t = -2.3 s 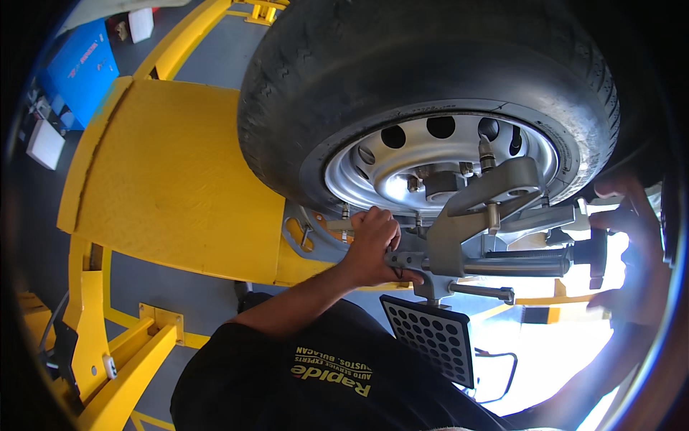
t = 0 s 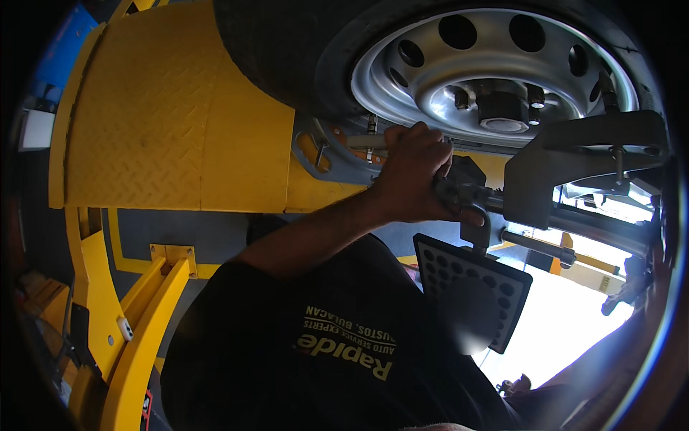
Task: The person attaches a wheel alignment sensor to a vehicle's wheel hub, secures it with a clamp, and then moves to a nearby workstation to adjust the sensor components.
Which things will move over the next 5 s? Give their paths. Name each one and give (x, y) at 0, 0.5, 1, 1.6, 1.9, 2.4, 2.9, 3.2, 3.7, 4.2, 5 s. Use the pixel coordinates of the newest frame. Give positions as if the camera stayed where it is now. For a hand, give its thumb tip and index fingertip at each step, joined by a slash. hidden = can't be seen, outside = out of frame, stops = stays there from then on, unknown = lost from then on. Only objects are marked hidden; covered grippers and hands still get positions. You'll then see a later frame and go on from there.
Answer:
silver wheel alignment clamp with dotted target: (522, 205) (515, 212) (489, 199) (395, 90) (383, 85) (365, 103) (486, 186) (507, 179) (498, 189) (493, 180) (558, 232)
blue striped bungee cord: hidden hidden hidden (389, 149) (377, 134) (361, 153) (394, 182) (432, 218) stops
left hand: (470, 230)/(433, 176) (465, 231)/(430, 178) (462, 220)/(422, 169) (361, 135)/(357, 100) (340, 151)/(330, 113) (331, 162)/(319, 128) (418, 167)/(399, 131) (453, 206)/(428, 139) (365, 148)/(372, 167) (366, 152)/(351, 159) (604, 202)/(657, 188)

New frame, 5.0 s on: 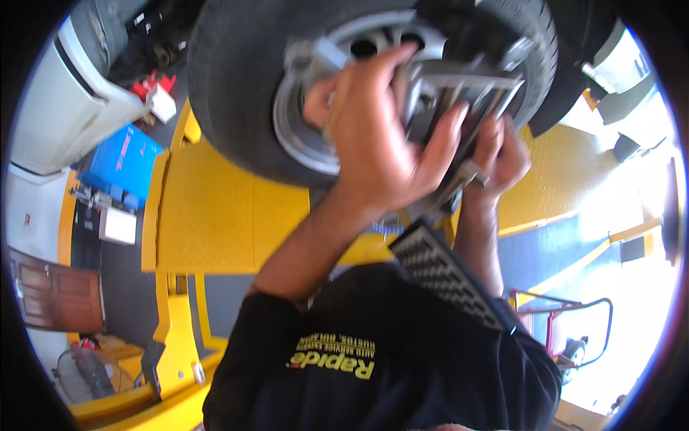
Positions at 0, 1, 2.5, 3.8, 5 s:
silver wheel alignment clamp with dotted target: (436, 172) (441, 175) (463, 177) (426, 164) (431, 162)
left hand: (452, 110)/(409, 40) (451, 87)/(426, 40) (535, 56)/outside (543, 160)/(531, 92) (352, 207)/(343, 188)
right hand: (486, 111)/(472, 117) (458, 124)/(479, 118) (453, 135)/(476, 128) (467, 128)/(482, 130) (479, 132)/(487, 133)

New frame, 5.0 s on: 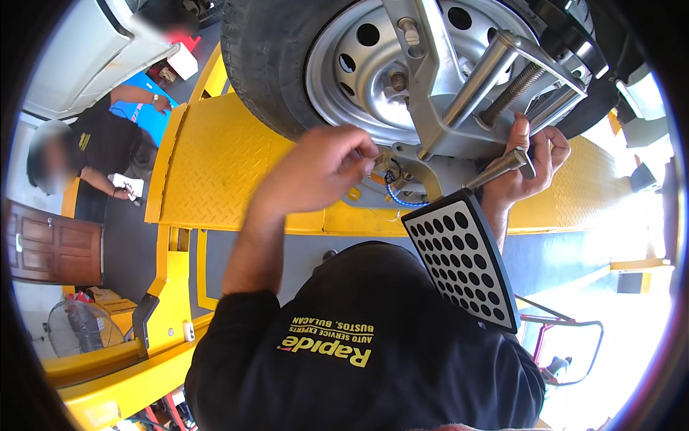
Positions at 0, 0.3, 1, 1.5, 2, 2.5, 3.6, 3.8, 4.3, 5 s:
silver wheel alignment clamp with dotted target: (463, 140) (466, 146) (489, 165) (474, 165) (474, 159) (465, 160) (466, 160) (486, 159) (493, 164) (465, 152)
round layered cloth rag: hidden hidden (568, 225) (562, 213) (575, 191) (563, 193) (566, 193) (585, 200) (596, 205) (559, 165)
left hand: (377, 172)/(370, 151) (419, 193)/(386, 147) (426, 181)/(400, 145) (434, 193)/(398, 145) stops
right hand: (515, 118)/(522, 122) (527, 121)/(528, 120) (610, 144)/(603, 131) (625, 144)/(622, 128) (642, 112)/(636, 99) (635, 116)/(628, 63) unknown

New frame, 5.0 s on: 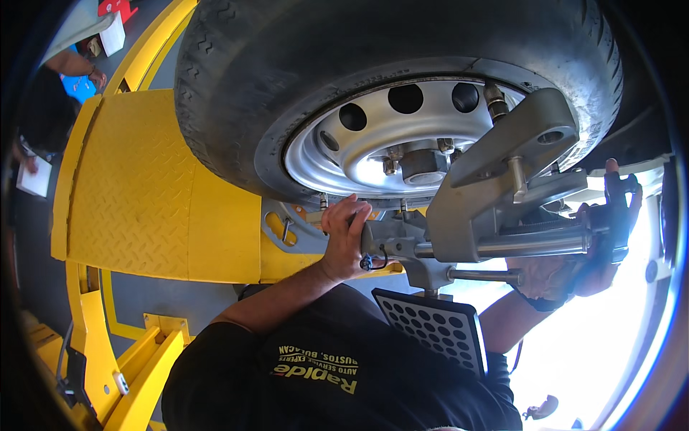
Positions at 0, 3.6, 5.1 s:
silver wheel alignment clamp with dotted target: (456, 242) (492, 265) (465, 229)
round layered cloth rag: (544, 275) (567, 288) (414, 249)
blue striped bungee cord: hidden (364, 263) (338, 229)
left hand: (391, 254)/(369, 207) (336, 230)/(320, 219) (359, 251)/(354, 243)
right hand: (596, 212)/(626, 179) (590, 216)/(620, 140) (424, 222)/(425, 216)

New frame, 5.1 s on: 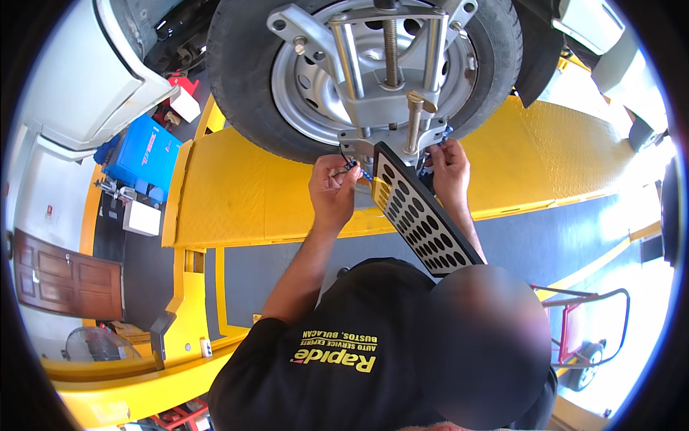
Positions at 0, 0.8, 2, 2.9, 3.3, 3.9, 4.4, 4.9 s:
silver wheel alignment clamp with dotted target: (390, 110) (390, 110) (390, 110) (386, 110) (376, 110) (415, 121) (415, 121) hidden
round layered cloth rag: (426, 172) (426, 172) (426, 172) (435, 284) (441, 288) (366, 293) (282, 312) (255, 358)
blue striped bungee cord: (368, 176) (439, 153) (424, 124) (424, 124) hidden hidden hidden hidden
left hand: (355, 170)/(345, 162) (318, 102)/(303, 88) (332, 185)/(328, 172) (351, 176)/(387, 168) (359, 170)/(400, 162) (216, 305)/(252, 248) (247, 403)/(244, 355) (236, 381)/(223, 389)
right hand: (431, 146)/(434, 142) (455, 92)/(461, 83) (458, 120)/(462, 114) (434, 235)/(400, 231) (448, 229)/(411, 234) (354, 222)/(330, 246) (223, 283)/(221, 307) (220, 371)/(229, 383)

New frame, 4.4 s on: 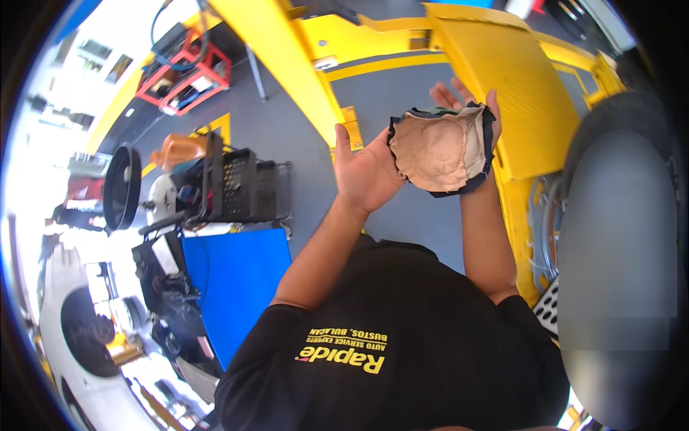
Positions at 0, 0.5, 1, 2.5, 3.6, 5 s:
round layered cloth rag: (439, 151) (348, 121) (302, 111) (214, 164) (182, 212) (160, 118)
left hand: (334, 123)/(410, 116) (334, 103)/(310, 89) (294, 120)/(271, 113) (199, 182)/(186, 181) (176, 208)/(163, 214) (155, 91)/(148, 117)
right hand: (494, 92)/(451, 84) (348, 82)/(325, 95) (272, 92)/(279, 105) (184, 163)/(196, 161) (183, 194)/(178, 196) (152, 113)/(160, 131)

